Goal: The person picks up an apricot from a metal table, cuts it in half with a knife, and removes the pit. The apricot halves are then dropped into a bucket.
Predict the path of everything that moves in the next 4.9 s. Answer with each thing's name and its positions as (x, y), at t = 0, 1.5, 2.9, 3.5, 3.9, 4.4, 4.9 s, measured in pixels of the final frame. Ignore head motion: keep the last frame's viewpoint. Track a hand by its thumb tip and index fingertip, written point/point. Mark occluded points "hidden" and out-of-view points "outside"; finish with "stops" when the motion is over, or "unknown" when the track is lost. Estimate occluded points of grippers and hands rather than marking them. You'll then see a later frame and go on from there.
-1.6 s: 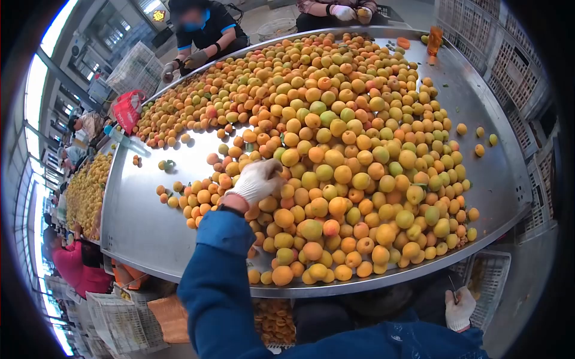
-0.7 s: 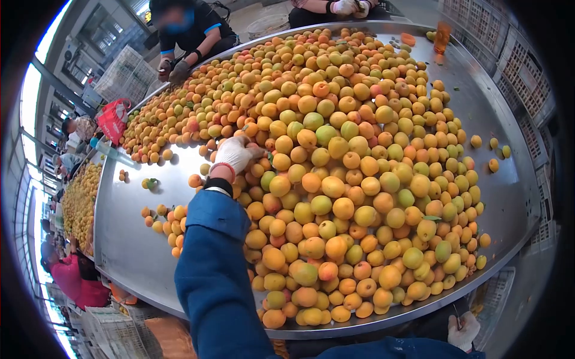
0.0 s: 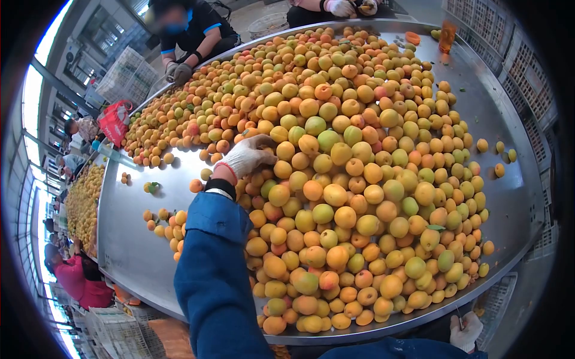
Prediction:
small paring knife: (460, 320) (459, 319) (456, 326) (453, 337) (450, 337) (451, 333) (451, 338)
handful of small apricots: (263, 154) hidden outside hidden hidden hidden hidden
left hand: (275, 157)/(271, 146) (273, 148)/(270, 130) outside outside (207, 224)/(207, 217) (256, 184)/(266, 174) (221, 220)/(219, 200)
right hand: (457, 320)/(463, 325) (455, 316)/(462, 322) (449, 333)/(458, 329) (447, 343)/(455, 341) (446, 338)/(454, 342) (449, 331)/(456, 336) (447, 338)/(454, 343)

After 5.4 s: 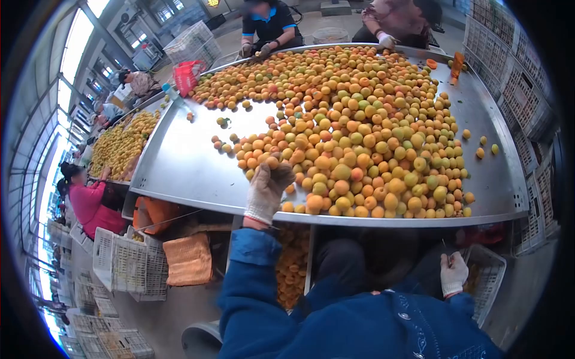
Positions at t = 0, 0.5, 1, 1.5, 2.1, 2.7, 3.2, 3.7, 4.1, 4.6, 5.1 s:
small orange apricot: (272, 163) (273, 182) (190, 312) hidden hidden hidden hidden hidden hidden hidden hidden
handful of small apricots: hidden hidden hidden (237, 149) (237, 149) (244, 143) (268, 122) (268, 124) (213, 201) (195, 336) hidden
left hand: (261, 165)/(275, 157) (258, 179)/(281, 180) (186, 310)/(189, 310) (177, 321)/(176, 325) (241, 152)/(238, 148) (250, 144)/(246, 139) (276, 121)/(269, 119) (278, 125)/(274, 120) (207, 189)/(206, 187) (183, 333)/(188, 334) (169, 310)/(168, 308)
right hand: (444, 256)/(450, 262) (446, 260)/(453, 264) (449, 260)/(455, 263) (446, 258)/(453, 261) (446, 252)/(452, 259) (450, 244)/(454, 250) (451, 246)/(455, 251) (449, 248)/(455, 253) (448, 254)/(453, 260) stops

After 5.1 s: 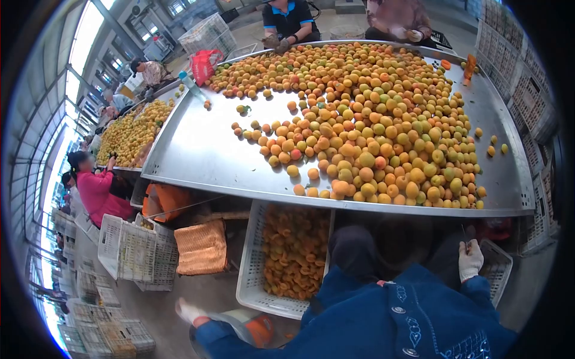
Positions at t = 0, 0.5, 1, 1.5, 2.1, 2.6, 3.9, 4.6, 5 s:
orange apricot: hidden hidden (262, 141) (269, 145) (308, 132) hidden hidden hidden hidden
left hand: (180, 299)/(179, 297) (249, 147)/(242, 141) (260, 132)/(252, 128) (274, 144)/(269, 139) (316, 133)/(307, 126) (378, 128)/(375, 105) (345, 127)/(340, 120) (297, 102)/(289, 93) (300, 113)/(298, 113)

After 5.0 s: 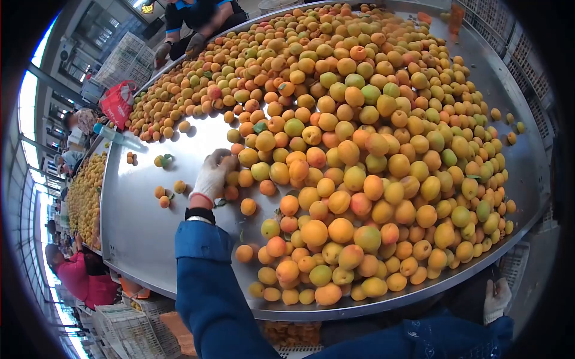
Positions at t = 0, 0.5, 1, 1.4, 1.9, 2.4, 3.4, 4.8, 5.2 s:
orange apricot: (228, 162) (275, 199) (388, 138) hidden hidden hidden hidden hidden hidden
orange apricot: hidden hidden hidden hidden hidden hidden hidden (273, 163) (285, 151)
left hand: (232, 159)/(230, 155) (292, 194)/(284, 189) (401, 137)/(386, 126) (259, 118)/(243, 111) (291, 122)/(284, 113) (422, 139)/(416, 120) (297, 166)/(290, 147) (278, 170)/(266, 151) (297, 158)/(281, 141)

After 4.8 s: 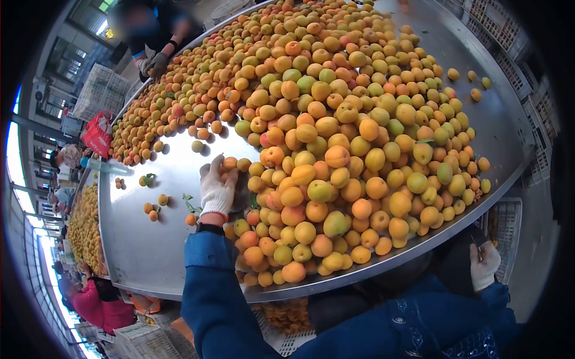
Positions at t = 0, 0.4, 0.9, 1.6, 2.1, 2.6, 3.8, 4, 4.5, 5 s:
orange apricot: (229, 164) (236, 153) (361, 143) hidden hidden hidden hidden hidden hidden hidden
large orange apricot: hidden hidden hidden (253, 254) (252, 254) (296, 230) hidden hidden hidden hidden
small yellow-orange apricot: hidden hidden hidden hidden hidden hidden (193, 228) (201, 240) hidden hidden
left hand: (234, 170)/(222, 155) (246, 156)/(233, 145) (370, 158)/(349, 122) (255, 271)/(233, 241) (265, 256)/(243, 228) (317, 235)/(295, 209) (211, 229)/(190, 217) (213, 238)/(205, 231) (259, 255)/(248, 226) (245, 245)/(241, 228)

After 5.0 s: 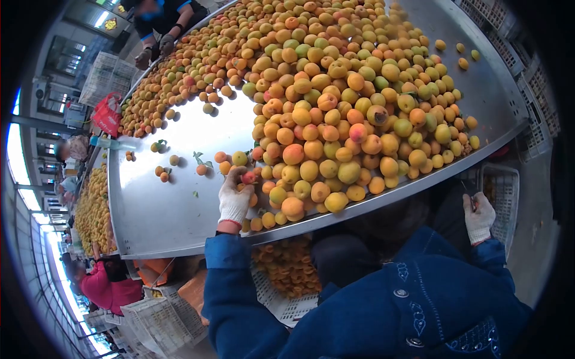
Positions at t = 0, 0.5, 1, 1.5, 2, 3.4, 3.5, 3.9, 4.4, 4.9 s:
red-blushed apricot: (249, 178) (261, 154) hidden hidden hidden hidden hidden hidden hidden hidden
yellow-orange apricot: (245, 220) (245, 220) (245, 220) (245, 220) (251, 228) (367, 156) (388, 164) hidden hidden hidden
left hand: (250, 187)/(247, 171) (267, 164)/(259, 146) (257, 146)/(241, 124) (233, 178)/(229, 164) (265, 227)/(252, 210) (355, 156)/(342, 132) (368, 157)/(357, 129) (334, 215)/(313, 185) (349, 205)/(328, 185) (350, 203)/(360, 182)

